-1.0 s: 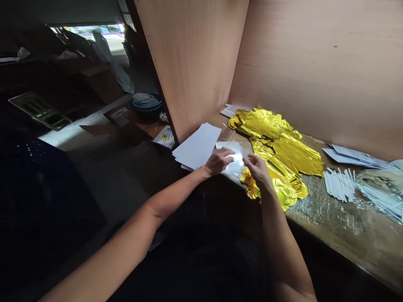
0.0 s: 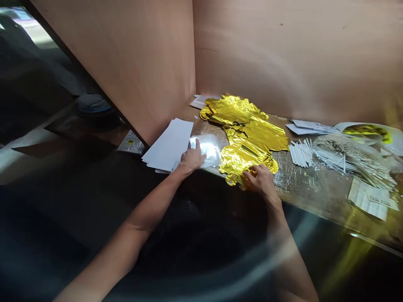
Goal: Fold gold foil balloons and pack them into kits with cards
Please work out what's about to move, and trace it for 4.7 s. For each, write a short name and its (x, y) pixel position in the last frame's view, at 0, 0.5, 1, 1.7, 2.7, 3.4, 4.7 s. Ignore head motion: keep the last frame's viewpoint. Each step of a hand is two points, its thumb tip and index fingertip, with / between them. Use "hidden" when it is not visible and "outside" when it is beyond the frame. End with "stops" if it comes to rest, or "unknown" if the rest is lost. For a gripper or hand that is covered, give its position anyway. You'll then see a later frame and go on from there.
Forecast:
gold foil balloon: (243, 164) (251, 171) (255, 152) (260, 155) (269, 145) (248, 200) (226, 187)
left hand: (204, 155)/(195, 139) (240, 171)/(255, 164) (264, 133)/(268, 126) (251, 167)/(253, 168) (255, 147)/(253, 145) (238, 180)/(242, 182) (169, 145)/(161, 141)
right hand: (245, 167)/(246, 171) (266, 171)/(269, 179) (291, 154)/(285, 150) (262, 172)/(258, 171) (269, 149)/(263, 152) (251, 180)/(252, 184) (234, 185)/(232, 184)

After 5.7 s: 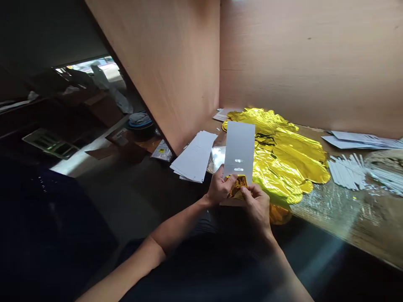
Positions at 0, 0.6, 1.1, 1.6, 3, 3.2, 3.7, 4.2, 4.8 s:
white printed folding card: (239, 159) (263, 212) (269, 191) (259, 183) (252, 211) (251, 209) (255, 216) (244, 215) (245, 212)
clear plastic bag: hidden hidden hidden hidden (228, 161) (228, 162) (227, 163) (233, 180) (241, 191)
left hand: (239, 173)/(236, 167) (258, 181)/(258, 188) (261, 172)/(257, 174) (254, 170)/(247, 165) (229, 161)/(221, 163) (222, 163)/(218, 156) (220, 159)/(215, 160) (231, 182)/(227, 186) (241, 199)/(235, 190)
right hand: (243, 183)/(245, 187) (266, 195)/(267, 193) (346, 178)/(344, 180) unknown

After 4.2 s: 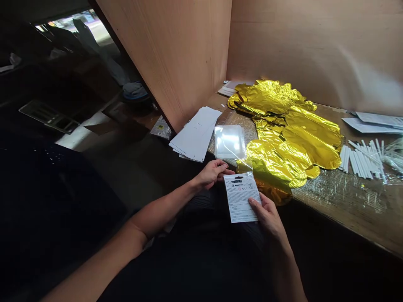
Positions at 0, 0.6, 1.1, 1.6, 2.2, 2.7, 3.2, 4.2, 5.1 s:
white printed folding card: (242, 197) (244, 194) (263, 192) (333, 203) (345, 190) (344, 185) (339, 196) hidden hidden
clear plastic bag: (234, 162) (241, 172) (263, 189) (332, 203) (345, 190) (344, 185) (339, 196) hidden hidden
gold foil balloon: hidden hidden hidden (278, 158) (278, 158) (278, 158) (278, 158) (278, 158) (275, 173)
left hand: (232, 164)/(227, 167) (241, 181)/(235, 172) (270, 187)/(268, 181) (314, 208)/(331, 202) (332, 195)/(322, 192) unknown
right hand: (248, 196)/(243, 192) (250, 197)/(248, 195) (266, 201)/(274, 200) (328, 214)/(320, 219) (345, 216)/(336, 213) (320, 198)/(310, 193) (343, 247)/(351, 244) unknown

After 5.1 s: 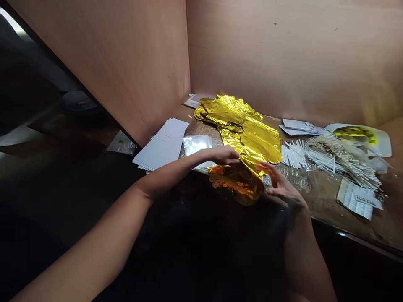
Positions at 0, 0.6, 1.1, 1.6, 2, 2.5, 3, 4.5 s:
gold foil balloon: (239, 176) (248, 163) (254, 151) (256, 156) (265, 149) (266, 154) (246, 185) (216, 188)
left hand: (238, 162)/(230, 163) (250, 166)/(248, 163) (241, 158)/(247, 155) unknown
right hand: (261, 185)/(258, 164) (262, 156)/(267, 154) (259, 154)/(258, 157) (262, 151)/(264, 148) (264, 138)/(265, 137) (271, 152)/(270, 154) (252, 175)/(247, 171) (222, 185)/(224, 186)

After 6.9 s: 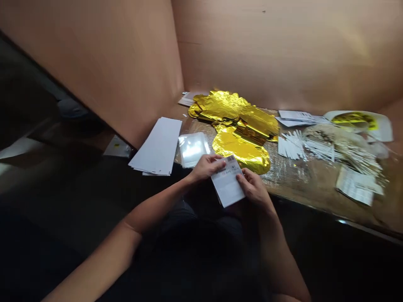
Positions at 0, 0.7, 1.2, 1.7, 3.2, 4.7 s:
white printed folding card: (228, 181) (229, 165) (229, 173) (225, 182) (213, 197) (265, 199)
clear plastic bag: hidden hidden hidden (196, 150) (211, 171) (257, 195)
left hand: (229, 166)/(224, 165) (226, 158)/(227, 156) (226, 160)/(225, 157) (197, 154)/(189, 150) (208, 156)/(213, 161) (262, 178)/(255, 174)
right hand: (237, 175)/(235, 177) (274, 151)/(276, 159) (242, 169)/(246, 180) (233, 179)/(233, 177) (221, 193)/(219, 188) (259, 208)/(257, 212)

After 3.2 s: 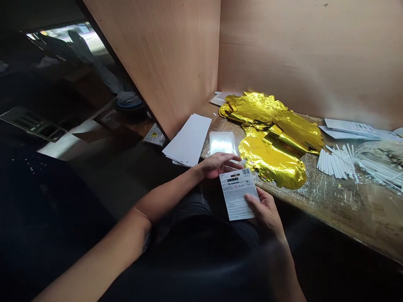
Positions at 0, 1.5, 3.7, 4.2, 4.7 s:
white printed folding card: (240, 195) (286, 206) hidden (313, 192) outside
clear plastic bag: (237, 170) (285, 206) hidden (313, 192) outside
left hand: (237, 155)/(240, 161) (296, 189)/(286, 183) unknown
right hand: (246, 194)/(242, 189) (286, 220)/(281, 224) (350, 227)/(335, 227) (316, 208)/(321, 214) (386, 145)/outside

